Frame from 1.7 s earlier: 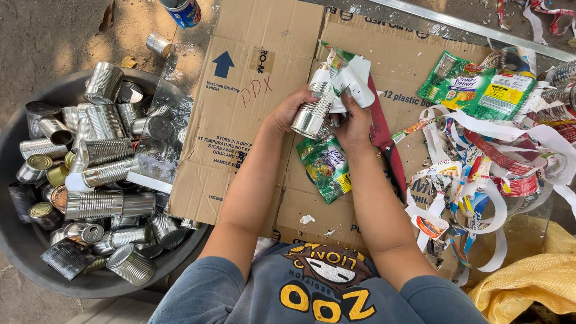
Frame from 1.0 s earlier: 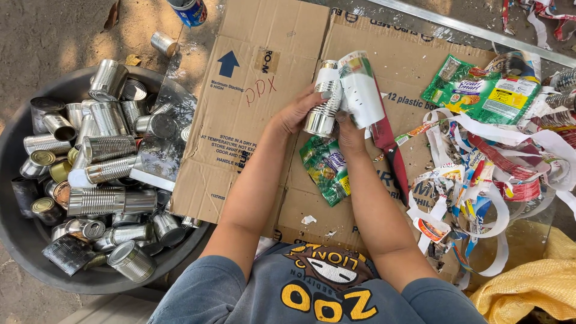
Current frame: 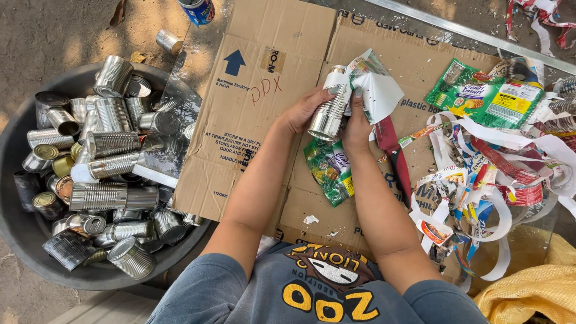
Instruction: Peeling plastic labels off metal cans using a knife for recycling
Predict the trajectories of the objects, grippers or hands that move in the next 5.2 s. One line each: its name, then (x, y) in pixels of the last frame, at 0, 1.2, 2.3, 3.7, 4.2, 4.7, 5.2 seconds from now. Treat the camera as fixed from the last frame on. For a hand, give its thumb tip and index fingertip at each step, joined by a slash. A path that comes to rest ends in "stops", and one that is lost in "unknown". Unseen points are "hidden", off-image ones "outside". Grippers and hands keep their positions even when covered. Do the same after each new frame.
silver ribbed metal can: (330, 103) (324, 107) (325, 108) (320, 103) (318, 100) stops
green plastic label with white backing: (374, 86) (364, 93) (372, 74) (366, 85) (374, 87) (365, 85) (363, 88)
left hand: (333, 94)/(341, 86) (329, 102)/(335, 83) (330, 106)/(336, 85) (310, 79)/(326, 88) (312, 98)/(320, 79) (319, 98)/(323, 81) (318, 91)/(328, 79)
right hand: (354, 96)/(364, 85) (345, 98)/(351, 85) (341, 100)/(351, 84) (353, 93)/(365, 84) (349, 97)/(362, 88) (333, 99)/(347, 88) (353, 96)/(361, 87)

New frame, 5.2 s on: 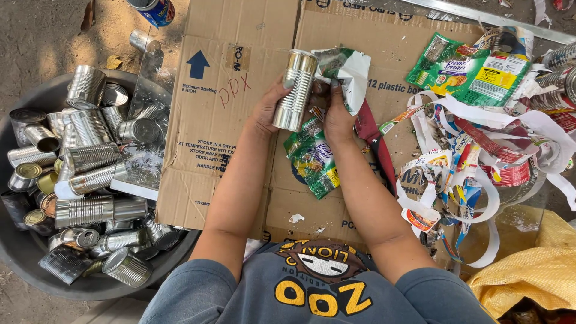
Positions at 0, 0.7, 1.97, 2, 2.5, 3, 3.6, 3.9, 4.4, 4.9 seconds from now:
silver ribbed metal can: (295, 91) (310, 104) (294, 86) (293, 86) (281, 78) (287, 92) (288, 96) (289, 88) (294, 93) (298, 95)
green plastic label with white backing: (345, 74) (348, 78) (342, 73) (342, 73) (335, 63) (474, 92) (464, 115) stops
left hand: (293, 85)/(303, 71) (315, 94)/(317, 78) (284, 70)/(302, 77) (284, 70)/(302, 77) (269, 70)/(290, 58) (276, 78)/(306, 70) (279, 82)/(302, 79) (278, 77)/(292, 70) (291, 83)/(289, 62) (294, 85)/(289, 61)
right hand: (334, 84)/(341, 74) (330, 79)/(342, 70) (341, 80)/(333, 75) (340, 81)/(331, 74) (348, 75)/(340, 64) (461, 124)/(473, 109) (335, 103)/(335, 74) (307, 85)/(321, 57) (304, 94)/(316, 62) (306, 96)/(321, 70)

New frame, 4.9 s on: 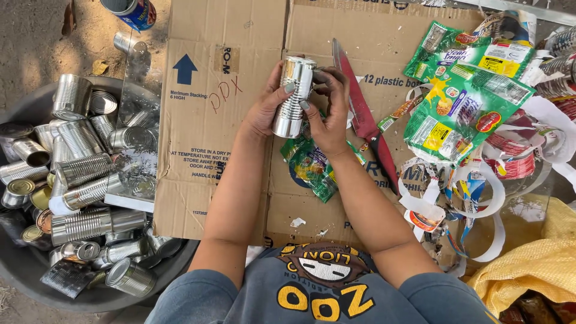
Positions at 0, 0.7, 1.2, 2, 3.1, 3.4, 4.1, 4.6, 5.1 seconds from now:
silver ribbed metal can: (294, 97) (294, 95) (298, 99) (304, 100) (305, 102) stops
left hand: (290, 86)/(283, 61) (293, 90)/(291, 60) (300, 97)/(298, 65) (308, 102)/(303, 64) (307, 95)/(305, 67) (308, 97)/(304, 67) (308, 98)/(307, 66) (309, 100)/(306, 67) (310, 97)/(309, 71)
right hand: (303, 99)/(317, 72) (303, 98)/(315, 77) (313, 96)/(323, 82) (332, 88)/(335, 83) (322, 84)/(329, 85) (326, 82)/(330, 86) (328, 85)/(331, 85) (328, 87)/(330, 83) (332, 83)/(327, 88)

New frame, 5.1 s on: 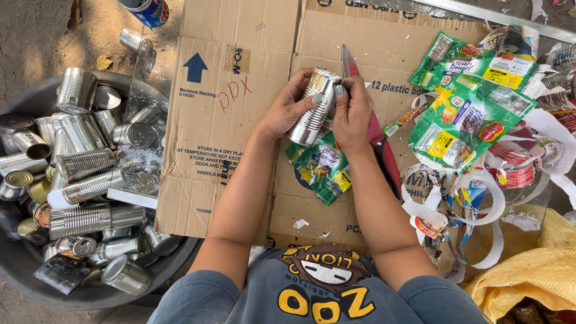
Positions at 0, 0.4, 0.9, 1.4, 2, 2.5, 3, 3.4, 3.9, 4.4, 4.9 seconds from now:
silver ribbed metal can: (314, 106) (314, 106) (307, 88) (305, 90) (304, 86) (294, 80) (292, 77) (294, 78) stops
left hand: (320, 99)/(319, 73) (320, 101)/(319, 74) (299, 75)/(306, 62) (300, 71)/(309, 64) (293, 72)/(304, 59) (283, 70)/(288, 53) (283, 73)/(282, 51) (288, 79)/(282, 52) (297, 80)/(286, 50) (293, 75)/(280, 48) (294, 76)/(281, 48)
right hand: (343, 86)/(338, 91) (336, 87)/(333, 93) (331, 108)/(332, 102) (341, 89)/(352, 92) (332, 99)/(328, 86) (293, 121)/(310, 94) (298, 114)/(321, 88) (307, 109)/(316, 98) (319, 101)/(321, 95) (326, 98)/(326, 93) (319, 100)/(320, 96)

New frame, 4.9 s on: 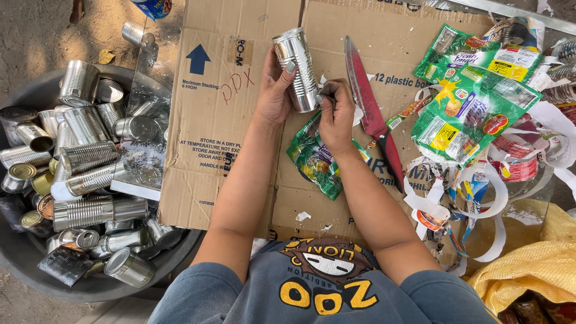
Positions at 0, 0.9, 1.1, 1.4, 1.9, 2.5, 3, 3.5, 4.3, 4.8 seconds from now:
silver ribbed metal can: (297, 70) (298, 71) (297, 70) (298, 68) (293, 69) (291, 59) (305, 85) (307, 93) (309, 99) (312, 99)
left hand: (295, 71)/(282, 42) (297, 71)/(285, 43) (295, 69)/(283, 42) (295, 69)/(285, 41) (289, 66)/(282, 43) (274, 60)/(278, 40) (298, 73)/(307, 60) (296, 70)/(313, 74) (307, 84)/(311, 62) (317, 98)/(316, 66)
right hand: (319, 95)/(320, 91) (319, 94)/(322, 87) (322, 95)/(321, 92) (311, 101)/(324, 84) (312, 105)/(315, 100) (348, 87)/(344, 76) (355, 82)/(346, 83) (337, 86)/(355, 82) (334, 86)/(350, 79) (325, 88)/(345, 81)

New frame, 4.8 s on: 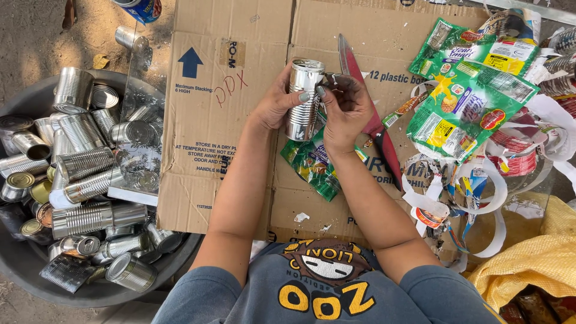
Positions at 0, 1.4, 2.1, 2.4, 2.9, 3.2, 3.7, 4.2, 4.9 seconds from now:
left hand: (309, 99)/(307, 65) (318, 104)/(319, 70) (318, 99)/(317, 72) (319, 101)/(319, 73) (299, 77)/(308, 70) (282, 67)/(303, 71) (287, 73)/(303, 77) (281, 73)/(300, 76) (282, 78)/(297, 81)
right hand: (317, 88)/(336, 80) (323, 85)/(335, 87) (325, 81)/(341, 80) (327, 80)/(341, 83) (340, 80)/(348, 78) (358, 75)/(346, 77) (344, 84)/(337, 77) (337, 85)/(332, 80) (325, 89)/(328, 73)

